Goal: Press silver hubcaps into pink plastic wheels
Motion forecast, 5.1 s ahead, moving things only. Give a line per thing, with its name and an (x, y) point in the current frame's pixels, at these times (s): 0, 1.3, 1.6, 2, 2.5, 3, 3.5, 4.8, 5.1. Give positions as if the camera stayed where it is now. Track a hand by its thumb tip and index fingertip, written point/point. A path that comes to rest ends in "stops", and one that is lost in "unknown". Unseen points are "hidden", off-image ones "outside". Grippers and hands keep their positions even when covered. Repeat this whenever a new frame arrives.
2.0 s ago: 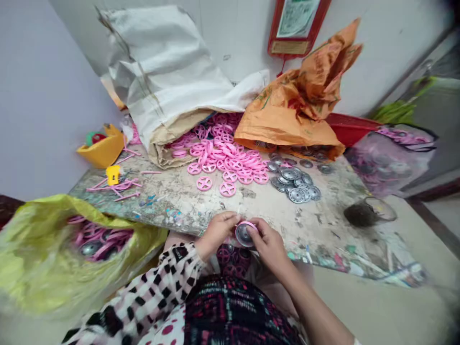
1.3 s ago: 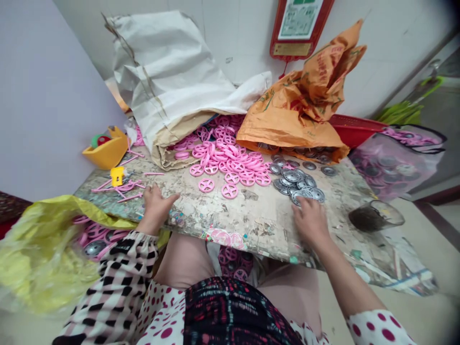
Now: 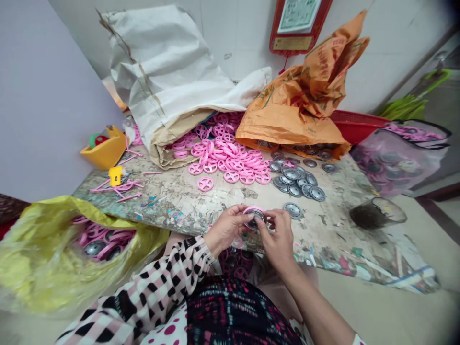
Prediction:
pink plastic wheel: (206, 184) (213, 193) (220, 197) (246, 206) (253, 218) (248, 222) hidden hidden hidden
silver hubcap: (292, 210) (289, 207) (281, 208) (268, 208) (251, 222) (247, 223) hidden hidden hidden
left hand: (255, 217)/(250, 210) (212, 195)/(208, 198) (219, 205)/(217, 204) (241, 203)/(237, 205) (253, 220)/(247, 214) (248, 221)/(242, 217) (232, 212)/(230, 203) (230, 220)/(233, 211) (229, 212)/(235, 203)
right hand: (259, 218)/(262, 213) (289, 213)/(289, 207) (293, 210)/(294, 203) (278, 208)/(277, 203) (256, 222)/(257, 213) (249, 228)/(252, 213) (248, 259)/(234, 248) (269, 189)/(275, 178) (268, 189)/(276, 177)

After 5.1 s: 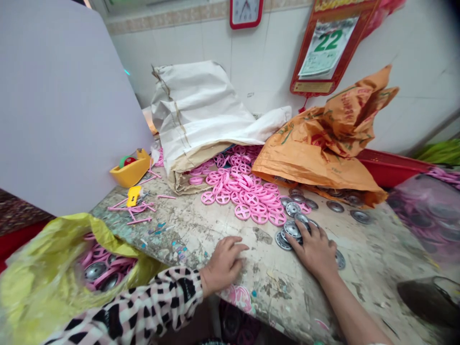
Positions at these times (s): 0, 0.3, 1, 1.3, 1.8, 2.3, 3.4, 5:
pile of pink plastic wheels: (246, 194) (246, 194) (256, 201) (251, 205) (247, 210) (251, 210) (251, 213) hidden
left hand: (241, 259)/(248, 248) (226, 186)/(226, 179) (252, 190)/(247, 181) (252, 199)/(248, 191) (243, 206)/(233, 196) (287, 198)/(283, 185) (276, 208)/(267, 199) unknown

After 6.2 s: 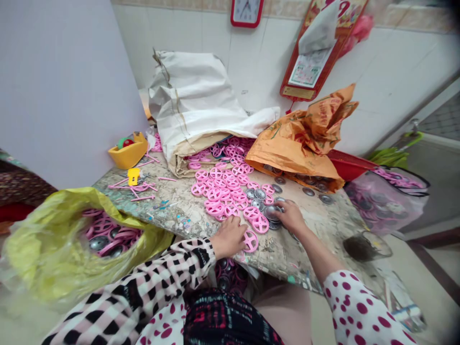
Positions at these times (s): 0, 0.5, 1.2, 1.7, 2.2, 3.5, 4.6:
pink plastic wheel: (249, 241) (255, 237) (257, 238) (256, 244) (252, 255) hidden hidden
silver hubcap: (274, 214) (280, 230) (257, 241) (256, 247) (253, 258) hidden hidden
pink plastic wheel: hidden hidden (235, 227) (235, 227) (235, 227) (239, 234) (256, 246)
silver hubcap: hidden hidden (307, 233) (307, 233) (307, 233) (302, 240) (257, 248)
left hand: (245, 245)/(247, 231) (254, 240)/(253, 234) (261, 237)/(257, 236) (262, 244)/(256, 241) (256, 252)/(253, 251) (239, 237)/(237, 226) (261, 253)/(254, 245)
right hand: (272, 211)/(273, 205) (285, 229)/(289, 231) (261, 242)/(266, 232) (259, 244)/(261, 239) (257, 250)/(255, 250) (302, 236)/(304, 235) (259, 245)/(258, 242)

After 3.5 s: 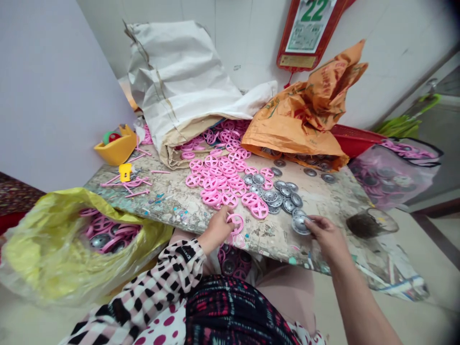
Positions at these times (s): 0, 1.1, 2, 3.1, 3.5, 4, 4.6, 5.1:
pink plastic wheel: (235, 223) (252, 235) hidden hidden hidden hidden hidden hidden
silver hubcap: (301, 224) (251, 238) hidden hidden hidden hidden hidden hidden
pink plastic wheel: (259, 208) (259, 208) (260, 209) (244, 223) (241, 222) (238, 226) hidden hidden
silver hubcap: hidden (300, 217) (300, 217) (299, 216) (242, 227) (237, 231) hidden hidden
pink plastic wheel: hidden hidden hidden (246, 202) (246, 202) (246, 202) (246, 202) (238, 217)
left hand: (237, 225)/(235, 215) (258, 241)/(252, 232) (242, 227)/(239, 221) (242, 222)/(237, 221) (243, 226)/(240, 220) (239, 228)/(234, 223) (236, 220)/(234, 218) (235, 216)/(233, 217)
right hand: (302, 219)/(305, 218) (256, 232)/(256, 229) (259, 219)/(257, 215) (300, 216)/(298, 214) (248, 220)/(246, 218) (240, 221)/(240, 221) (245, 219)/(242, 213) (245, 223)/(241, 218)

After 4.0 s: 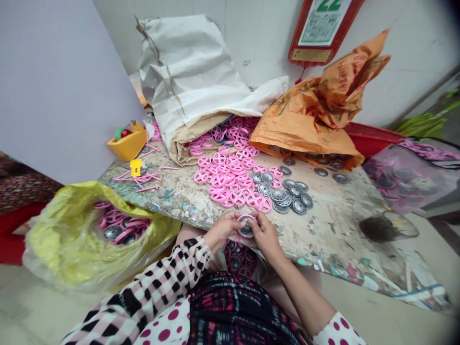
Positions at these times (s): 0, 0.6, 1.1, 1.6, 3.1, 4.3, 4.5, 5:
pink plastic wheel: (254, 199) (254, 199) (246, 215) (247, 218) (247, 226) hidden hidden hidden
pink plastic wheel: hidden hidden hidden (237, 198) (237, 198) (238, 207) (242, 213) (244, 216)
left hand: (247, 226)/(242, 220) (244, 217)/(242, 216) (243, 213)/(241, 215) (245, 217)/(244, 216) (247, 223)/(243, 220) (237, 210)/(237, 213) (238, 212)/(236, 215) (242, 216)/(240, 216)
right hand: (249, 219)/(247, 219) (254, 217)/(250, 211) (253, 220)/(249, 216) (277, 200)/(274, 195) (248, 222)/(247, 220) (242, 216)/(240, 216) (261, 210)/(259, 205) (281, 201)/(287, 195)

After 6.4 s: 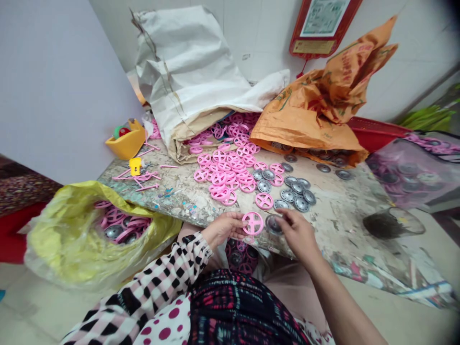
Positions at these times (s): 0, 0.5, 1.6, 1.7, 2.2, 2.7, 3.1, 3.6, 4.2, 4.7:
silver hubcap: (274, 224) (252, 218) (247, 228) (249, 231) hidden hidden hidden hidden hidden hidden
pink plastic wheel: (264, 200) (264, 200) (264, 200) (264, 200) (264, 200) (264, 200) (257, 209) (264, 213) (258, 225) (253, 259)
silver hubcap: (281, 206) (281, 206) (281, 206) (281, 206) (281, 206) (281, 206) (292, 206) (279, 214) (260, 228) hidden
left hand: (250, 225)/(250, 222) (248, 224)/(247, 218) (250, 224)/(245, 220) (249, 224)/(246, 219) (243, 219)/(242, 218) (246, 222)/(244, 221) (250, 219)/(256, 215) (261, 210)/(257, 211) (261, 224)/(253, 218) (229, 207)/(231, 203)
right hand: (275, 218)/(273, 211) (258, 213)/(257, 205) (250, 222)/(249, 218) (253, 226)/(250, 220) (264, 218)/(261, 214) (277, 210)/(277, 204) (296, 209)/(293, 201) (282, 214)/(283, 208) (262, 224)/(261, 218) (266, 240)/(263, 231)

